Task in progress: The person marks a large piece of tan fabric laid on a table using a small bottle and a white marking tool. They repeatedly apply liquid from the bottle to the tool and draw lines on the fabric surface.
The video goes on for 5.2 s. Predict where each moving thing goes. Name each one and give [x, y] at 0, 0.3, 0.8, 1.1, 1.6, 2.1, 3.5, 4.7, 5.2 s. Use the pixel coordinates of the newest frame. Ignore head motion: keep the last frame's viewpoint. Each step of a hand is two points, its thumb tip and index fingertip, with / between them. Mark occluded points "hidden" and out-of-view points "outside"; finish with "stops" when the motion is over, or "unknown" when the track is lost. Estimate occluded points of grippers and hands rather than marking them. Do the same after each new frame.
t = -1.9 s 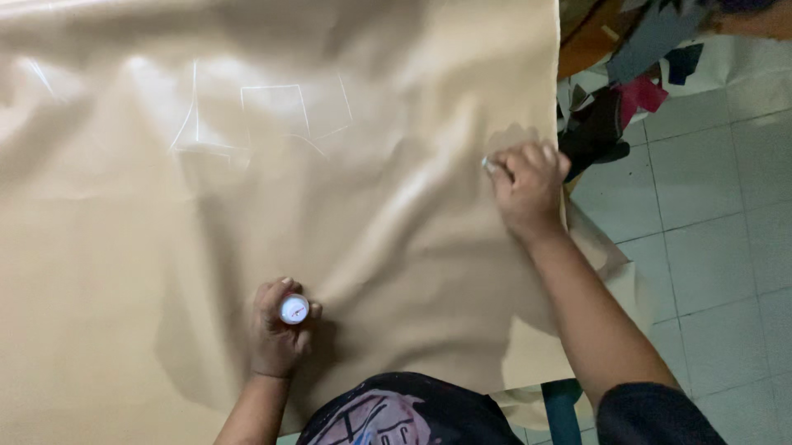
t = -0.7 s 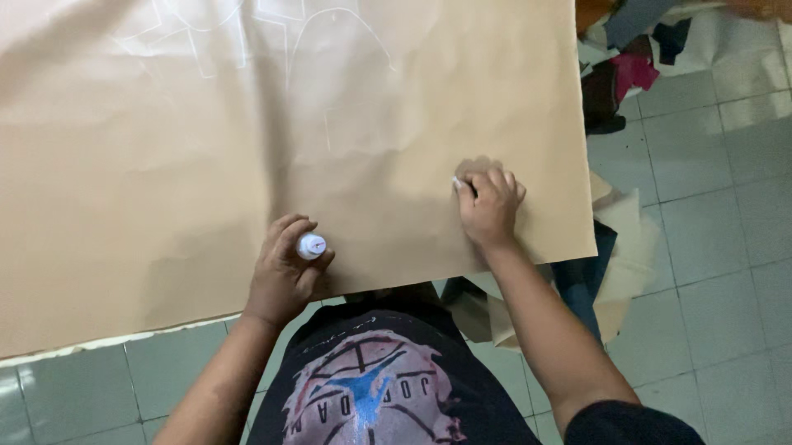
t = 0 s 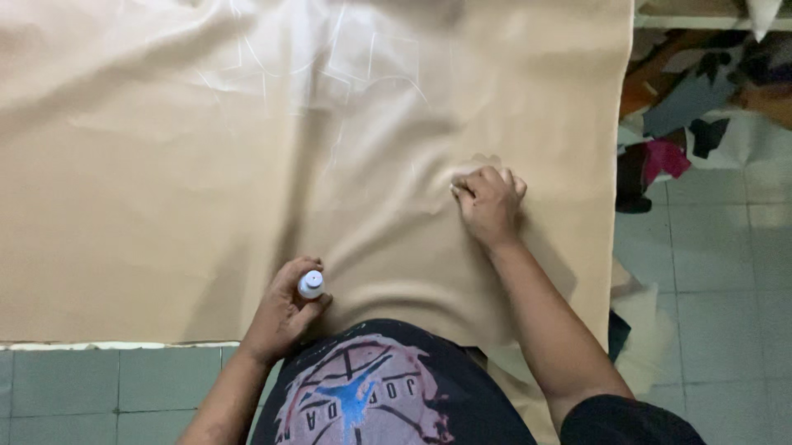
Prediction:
small white pump bottle with red label: [309, 287] [325, 248] [338, 233] [340, 225] [319, 234] [245, 248] stops
small white marking wad: [454, 189] [385, 184] [376, 230] [373, 232] [410, 192] [452, 203] [416, 98] [349, 134] [332, 194]
left hand: [326, 299]/[318, 270] [339, 266]/[325, 233] [335, 239]/[345, 208] [333, 236]/[352, 206] [326, 247]/[317, 212] [268, 245]/[235, 225] stops
right hand: [456, 187]/[459, 184] [395, 184]/[391, 182] [380, 236]/[373, 227] [379, 235]/[371, 225] [415, 199]/[412, 189] [456, 211]/[454, 208] [413, 103]/[414, 101] [349, 151]/[347, 151] [339, 188]/[339, 185]

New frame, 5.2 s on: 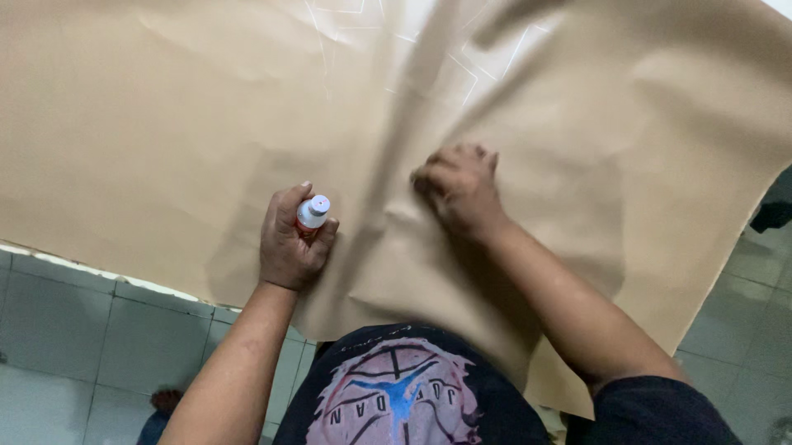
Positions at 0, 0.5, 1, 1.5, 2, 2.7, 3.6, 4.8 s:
small white marking wad: [415, 180] [436, 227] [433, 248] [452, 214] [457, 183] [527, 180] [524, 241] [628, 262]
right hand: [424, 176]/[425, 172] [438, 230]/[438, 226] [432, 245]/[434, 240] [454, 213]/[457, 210] [461, 200]/[467, 200] [521, 190]/[523, 189] [518, 246]/[523, 244] [631, 263]/[637, 261]

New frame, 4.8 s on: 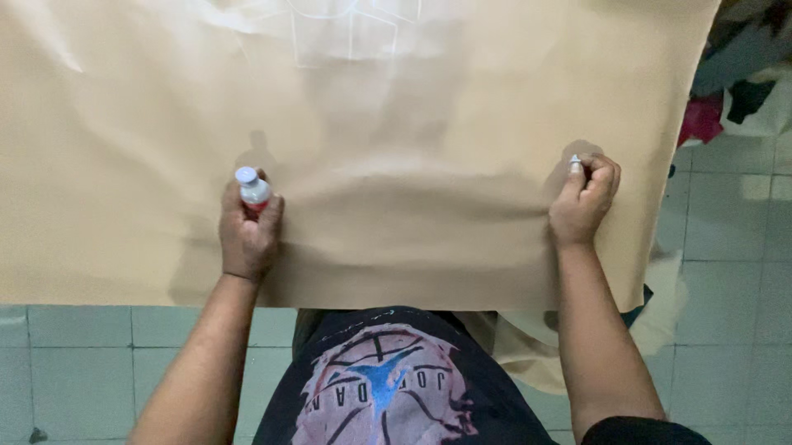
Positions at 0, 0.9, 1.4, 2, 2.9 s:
small white pump bottle with red label: [254, 193] [235, 208] [256, 203] [179, 190] [183, 188]
small white marking wad: [575, 161] [300, 213] [316, 204] [411, 65] [384, 154]
left hand: [277, 198]/[257, 175] [227, 219]/[248, 191] [247, 217]/[251, 185] [207, 194]/[174, 163] [210, 193]/[176, 159]
right hand: [578, 161]/[583, 157] [304, 219]/[297, 210] [325, 206]/[322, 202] [415, 68]/[413, 65] [385, 158]/[386, 157]

